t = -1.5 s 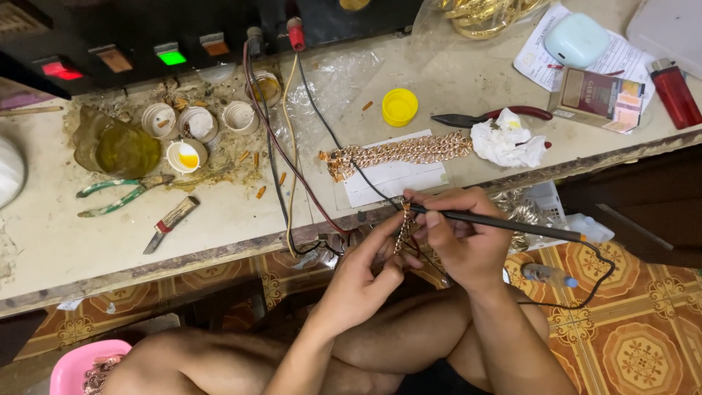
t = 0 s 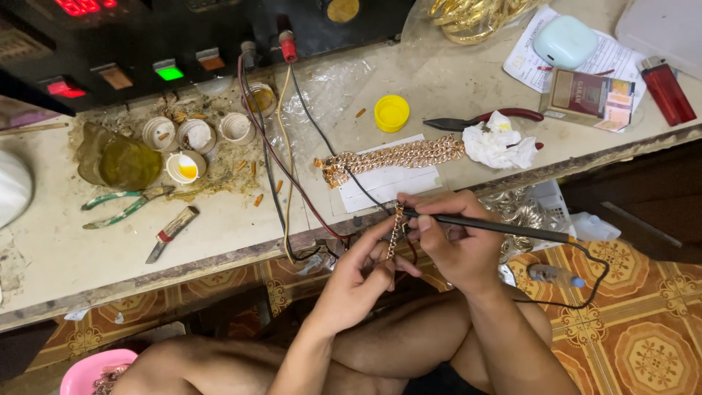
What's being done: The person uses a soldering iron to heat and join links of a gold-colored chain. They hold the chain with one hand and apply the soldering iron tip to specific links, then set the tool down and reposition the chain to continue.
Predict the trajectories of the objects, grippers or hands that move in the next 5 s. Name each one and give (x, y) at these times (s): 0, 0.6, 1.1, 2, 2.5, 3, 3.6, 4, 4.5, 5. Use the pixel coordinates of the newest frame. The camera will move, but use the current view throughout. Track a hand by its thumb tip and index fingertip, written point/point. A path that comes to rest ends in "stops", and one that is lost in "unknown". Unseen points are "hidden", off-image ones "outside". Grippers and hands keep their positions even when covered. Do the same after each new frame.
black corded soldering pen: (489, 226) (493, 225) (521, 152) (426, 253) (421, 277) (470, 321) (432, 251) (427, 230) (447, 241) (487, 181)
single gold-colored chain: (395, 232) (396, 232) (395, 233) (395, 244) (395, 237) (393, 248) (348, 273) (321, 249) (316, 214) (375, 165)
crumpled white tissue: (499, 144) (499, 144) (484, 140) (401, 210) (392, 239) (416, 267) (514, 62) stops
left hand: (390, 267)/(397, 217) (390, 268)/(398, 217) (387, 267)/(400, 217) (395, 271)/(400, 227) (390, 272)/(399, 266) (394, 292)/(398, 263) (324, 320)/(332, 296) (273, 296)/(272, 255) (249, 237)/(241, 191) (303, 200)/(303, 182)
right hand: (421, 218)/(422, 213) (425, 220)/(427, 215) (468, 155)/(494, 121) (399, 249)/(395, 223) (412, 268)/(394, 247) (436, 288)/(410, 288) (417, 236)/(381, 234) (415, 218)/(377, 219) (404, 221)/(391, 220) (455, 148)/(448, 155)

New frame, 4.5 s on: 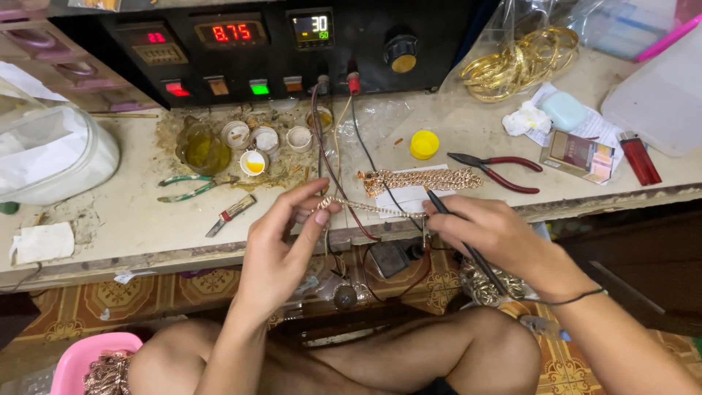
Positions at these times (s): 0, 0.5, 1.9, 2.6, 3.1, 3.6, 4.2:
black corded soldering pen: (468, 246) (502, 204) hidden hidden (168, 126) stops
single gold-colored chain: (371, 208) (416, 180) hidden hidden hidden hidden hidden
bunch of gold-colored chains: (421, 180) (421, 180) (421, 180) (421, 180) (400, 179) (425, 172) (418, 176)
left hand: (323, 216)/(326, 179) (357, 199)/(359, 186) (285, 360)/(284, 331) (142, 142)/(134, 125) (180, 124)/(177, 109) stops
right hand: (434, 227)/(424, 224) (479, 177)/(473, 181) (299, 352)/(299, 336) (394, 279)/(394, 261) (395, 190)/(391, 176) (437, 178)/(439, 166) (412, 182)/(412, 175)

